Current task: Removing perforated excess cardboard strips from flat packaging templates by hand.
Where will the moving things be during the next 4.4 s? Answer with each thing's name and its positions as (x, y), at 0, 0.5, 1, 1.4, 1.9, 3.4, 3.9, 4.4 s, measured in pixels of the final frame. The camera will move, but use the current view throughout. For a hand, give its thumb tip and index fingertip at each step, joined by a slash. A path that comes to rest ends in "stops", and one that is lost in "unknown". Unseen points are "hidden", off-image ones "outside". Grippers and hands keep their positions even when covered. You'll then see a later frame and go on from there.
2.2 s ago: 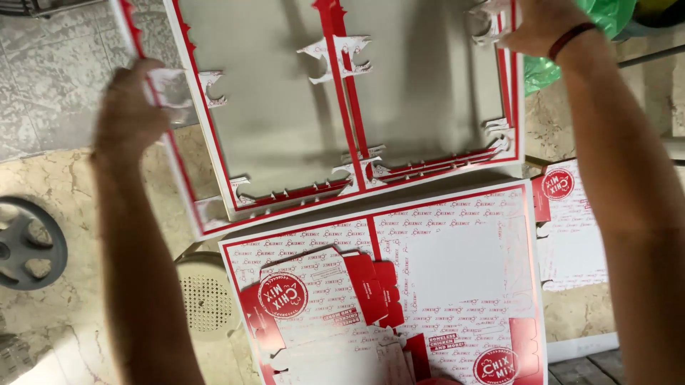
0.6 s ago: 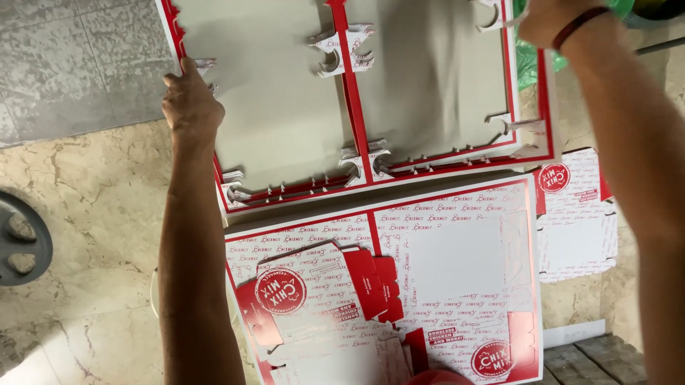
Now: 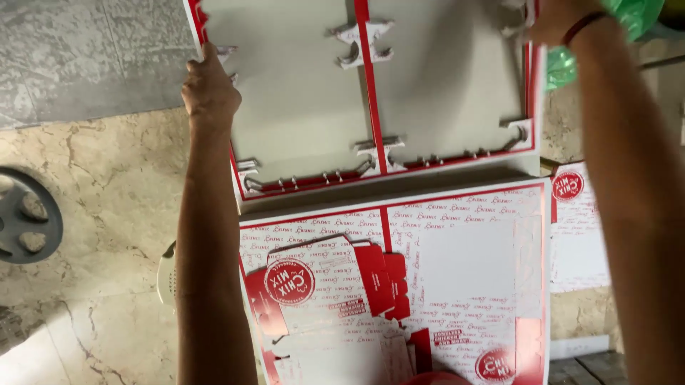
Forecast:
left hand: (226, 93)/(211, 54) (222, 84)/(233, 49) (224, 85)/(224, 45) (250, 114)/(237, 88) (310, 183)/(317, 171) (317, 179)/(310, 149) (210, 90)/(222, 27) (203, 87)/(225, 47)

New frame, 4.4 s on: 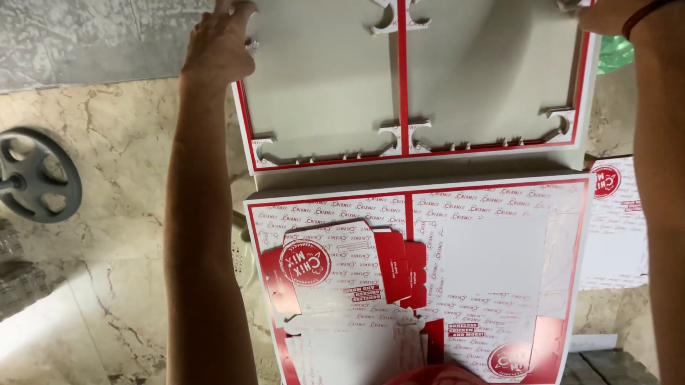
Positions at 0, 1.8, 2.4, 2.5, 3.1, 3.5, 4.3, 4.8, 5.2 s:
red and white cardboard offcut frame: (401, 15) (408, 51) (406, 11) (406, 11) (411, 1) stops
bunch of cut-out Chix Mix box blanks: (346, 305) (346, 305) (346, 305) (346, 305) (346, 305) (350, 298) (358, 288) (348, 308) (354, 344)
left hand: (229, 58)/(255, 15) (272, 164)/(271, 144) (271, 178)/(274, 166) (276, 177)/(272, 168) (287, 330)/(262, 305) outside (371, 271)/(373, 228) (280, 324)/(268, 279) (328, 334)/(327, 299)
right hand: (601, 34)/(603, 10) (559, 126)/(572, 109) (557, 156)/(555, 133) (559, 156)/(556, 142) (559, 293)/(574, 272) outside outside outside/(444, 372) outside

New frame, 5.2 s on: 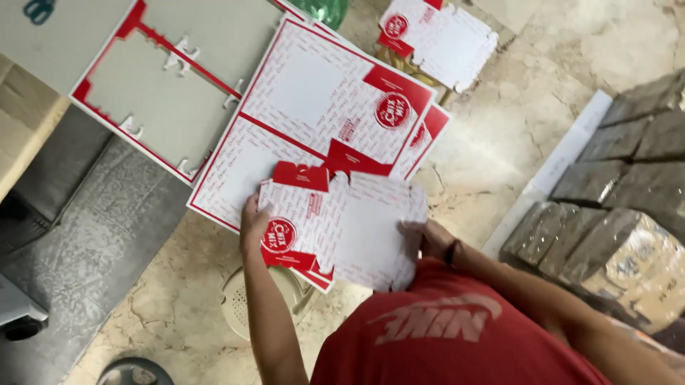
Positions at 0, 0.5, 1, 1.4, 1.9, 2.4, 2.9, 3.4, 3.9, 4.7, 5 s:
bunch of cut-out Chix Mix box blanks: (337, 227) (307, 190) (461, 178) (469, 174) (373, 163) (330, 182) (428, 43) (429, 38) (426, 44) (429, 39) (432, 37)
bunch of uncut printed Chix Mix sheets: (308, 144) (308, 144) (311, 151) (319, 153) stops
left hand: (275, 207)/(265, 196) (201, 175)/(222, 164) (269, 116)/(236, 95) (286, 127)/(265, 102) (274, 174)/(266, 153) (269, 211)/(247, 188) (348, 28)/(337, 4) (388, 5)/outside (395, 19)/(384, 6) (391, 30)/(384, 60) (441, 50)/(437, 59)
right hand: (399, 224)/(395, 223) (392, 193)/(379, 187) (525, 207)/(521, 200) (544, 203)/(537, 184) (458, 142)/(443, 132) (404, 144)/(403, 120) (516, 67)/(525, 45) (479, 67)/(486, 64) (461, 64)/(472, 68) (476, 18)/(489, 10) (470, 27)/(480, 27)

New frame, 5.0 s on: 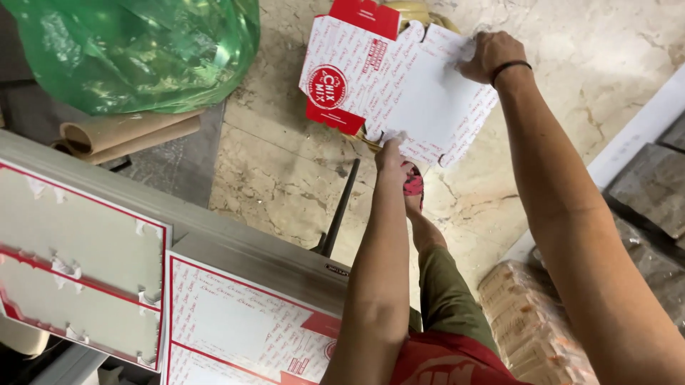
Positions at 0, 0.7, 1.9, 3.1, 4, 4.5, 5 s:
bunch of cut-out Chix Mix box blanks: (394, 83) (376, 121) stops
bunch of uncut printed Chix Mix sheets: (252, 353) (252, 353) (250, 347) (252, 352) (256, 349) outside (248, 370)
left hand: (403, 140)/(402, 139) (326, 383)/(308, 383) outside/(151, 376) (171, 371)/(163, 363) (169, 373)/(160, 362) outside outside
right hand: (457, 65)/(480, 49) (408, 269)/(408, 255) (359, 314)/(385, 300) (328, 363)/(360, 326) (340, 340)/(362, 316) (326, 381)/(342, 338) outside/(352, 363)

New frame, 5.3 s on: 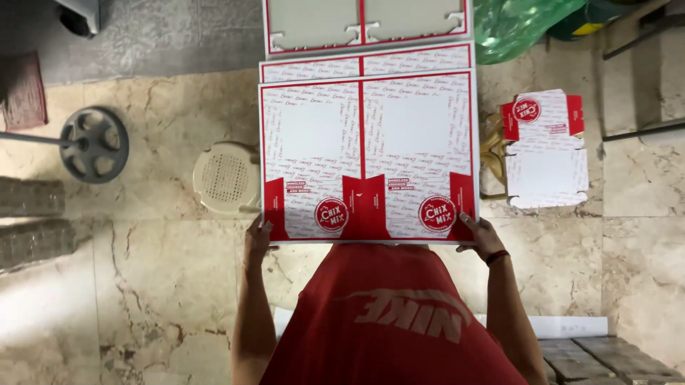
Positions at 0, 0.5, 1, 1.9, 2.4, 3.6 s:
bunch of uncut printed Chix Mix sheets: (363, 158) (364, 137) (363, 140) (361, 135) (364, 138) (369, 122)
left hand: (270, 220)/(263, 210) (272, 202)/(262, 194) (281, 223)/(262, 193) (425, 168)/(455, 138) (430, 148)/(451, 109) (420, 138)/(437, 91)
right hand: (458, 212)/(459, 219) (459, 191)/(462, 205) (455, 200)/(461, 213) (446, 194)/(469, 216) (473, 147)/(457, 170) (472, 121)/(472, 156)

